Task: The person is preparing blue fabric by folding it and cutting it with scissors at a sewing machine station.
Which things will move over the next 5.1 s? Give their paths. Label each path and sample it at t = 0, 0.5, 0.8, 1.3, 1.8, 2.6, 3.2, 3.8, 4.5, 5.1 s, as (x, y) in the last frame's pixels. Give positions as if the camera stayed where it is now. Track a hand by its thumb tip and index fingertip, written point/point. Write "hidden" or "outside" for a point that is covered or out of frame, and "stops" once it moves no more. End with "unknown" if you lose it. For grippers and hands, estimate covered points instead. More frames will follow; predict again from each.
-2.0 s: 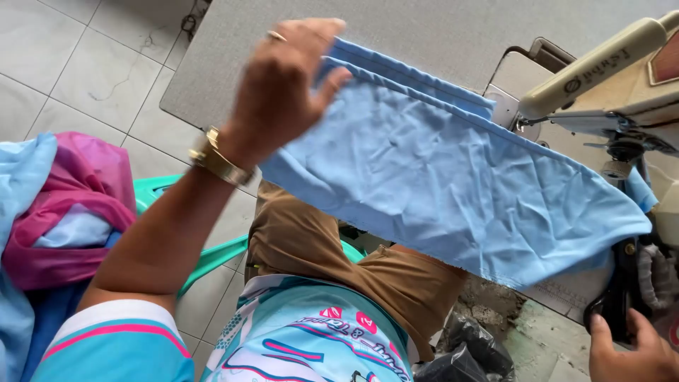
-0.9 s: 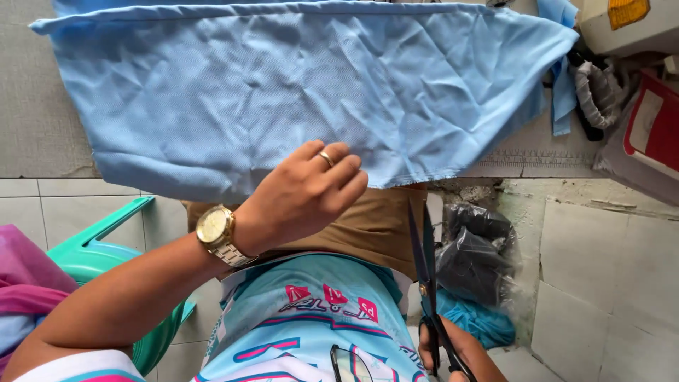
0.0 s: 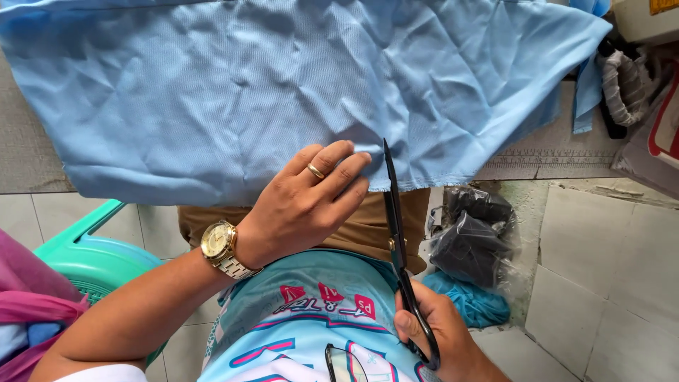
light blue hemmed fabric panel: (239, 101) (242, 97) (244, 101) (240, 97) (221, 80) (209, 75) (197, 75) (224, 114) (247, 89) (248, 71)
black-handled tailor scissors: (399, 255) (401, 254) (399, 242) (400, 242) (395, 202) (391, 148) (404, 139) (582, 124) stops
left hand: (355, 180)/(355, 183) (369, 159)/(361, 159) (368, 181)/(355, 181) (362, 172)/(356, 177) (354, 166)/(351, 169) (347, 159)/(347, 167) (343, 159)/(344, 168) outside outside outside
right hand: (396, 308)/(399, 323) (408, 309)/(390, 305) (398, 295)/(390, 299) (390, 290)/(400, 309) (382, 236)/(393, 269) (381, 180)/(387, 214) (394, 181)/(410, 210) (438, 169)/(442, 173) (406, 185)/(414, 182) (387, 185)/(381, 188)

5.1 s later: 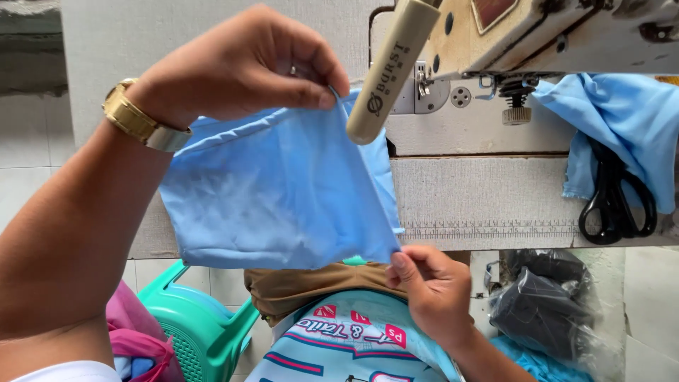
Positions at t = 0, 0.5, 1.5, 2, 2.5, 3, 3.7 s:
light blue hemmed fabric panel: (284, 186) (300, 194) (296, 198) (274, 185) (285, 182) stops
left hand: (332, 104)/(346, 96) (361, 110)/(341, 104) (360, 111)/(342, 108) (400, 212)/(387, 149) (407, 209)/(397, 149) (416, 195)/(407, 135) (412, 197)/(402, 135)
right hand: (397, 259)/(394, 260) (402, 254)/(395, 273) (410, 253)/(399, 270) (441, 203)/(440, 197) (409, 176)/(407, 152) (409, 177)/(411, 146) (413, 153)/(407, 119)

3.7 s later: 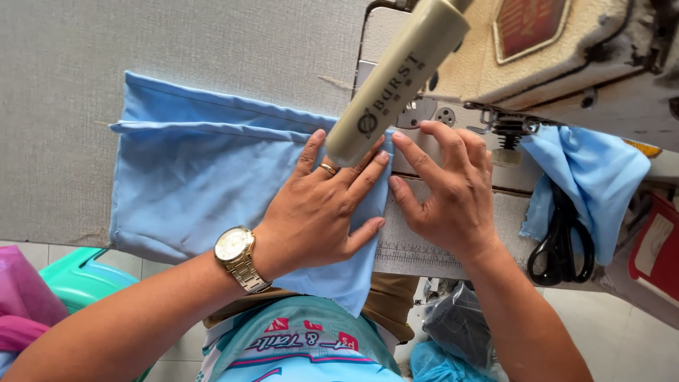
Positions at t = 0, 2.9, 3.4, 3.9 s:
light blue hemmed fabric panel: (249, 186) (257, 138) (259, 136) (250, 144)
left hand: (385, 223)/(387, 154) (400, 166)/(404, 94) (402, 167)/(408, 100) (395, 168)/(402, 99)

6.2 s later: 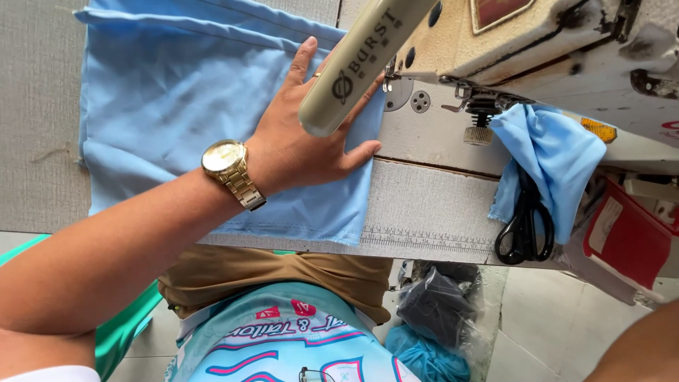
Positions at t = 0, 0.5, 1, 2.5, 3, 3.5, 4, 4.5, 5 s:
light blue hemmed fabric panel: (228, 117) (250, 125) (274, 127) (278, 76) (284, 41) (303, 50) (295, 58) (275, 61) (271, 54)
left hand: (380, 146)/(383, 73) (392, 236)/(352, 229) (371, 224)/(360, 218) (385, 149)/(403, 103) (394, 119)/(409, 74) (401, 146)/(392, 147) (398, 143)/(397, 133) (381, 133)/(398, 119) (365, 156)/(392, 132)

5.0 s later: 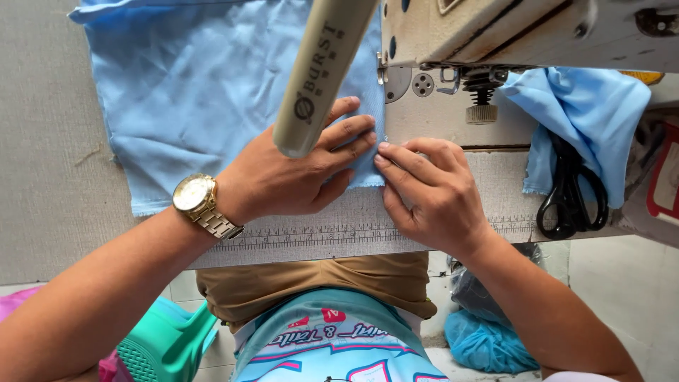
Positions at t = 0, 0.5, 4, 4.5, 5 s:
light blue hemmed fabric panel: (233, 90) (236, 45) hidden (202, 60) (64, 170)
scissors with cloth-wrapped handles: hidden hidden (636, 152) (619, 151) (493, 235)
left hand: (350, 168)/(374, 138) (346, 131)/(376, 94) unknown
right hand: (384, 178)/(376, 159) (382, 148)/(381, 116) (645, 221)/(644, 211) (611, 160)/(638, 130) (523, 260)/(498, 250)

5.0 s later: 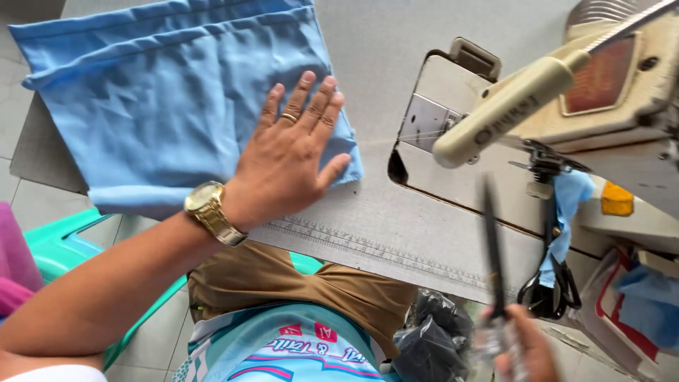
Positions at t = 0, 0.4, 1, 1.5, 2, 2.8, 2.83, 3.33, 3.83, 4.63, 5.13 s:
light blue hemmed fabric panel: (196, 106) (198, 107) (206, 108) (266, 82) (254, 65) (252, 91) (255, 91) (259, 108) (276, 125) (323, 155) (333, 153)
scissors with cloth-wrapped handles: (496, 292) (397, 250) (469, 263) (552, 243) stops
left hand: (351, 160)/(340, 93) (349, 168)/(343, 103) (306, 149)/(323, 103) outside (181, 93)/(160, 32) (196, 130)/(173, 63) (195, 130)/(173, 63) (210, 120)/(191, 60) (348, 23)/(369, 3) (392, 61)/(389, 56) (406, 57)/(413, 53)
right hand: (516, 319)/(491, 307) (415, 303)/(391, 288) (474, 305)/(468, 284) (511, 276)/(527, 250) (403, 181)/(401, 172) (394, 125)/(385, 132) (394, 127)/(384, 134) (387, 176)/(388, 166) (392, 174)/(396, 169) (426, 181)/(434, 180) (437, 185)/(434, 180)

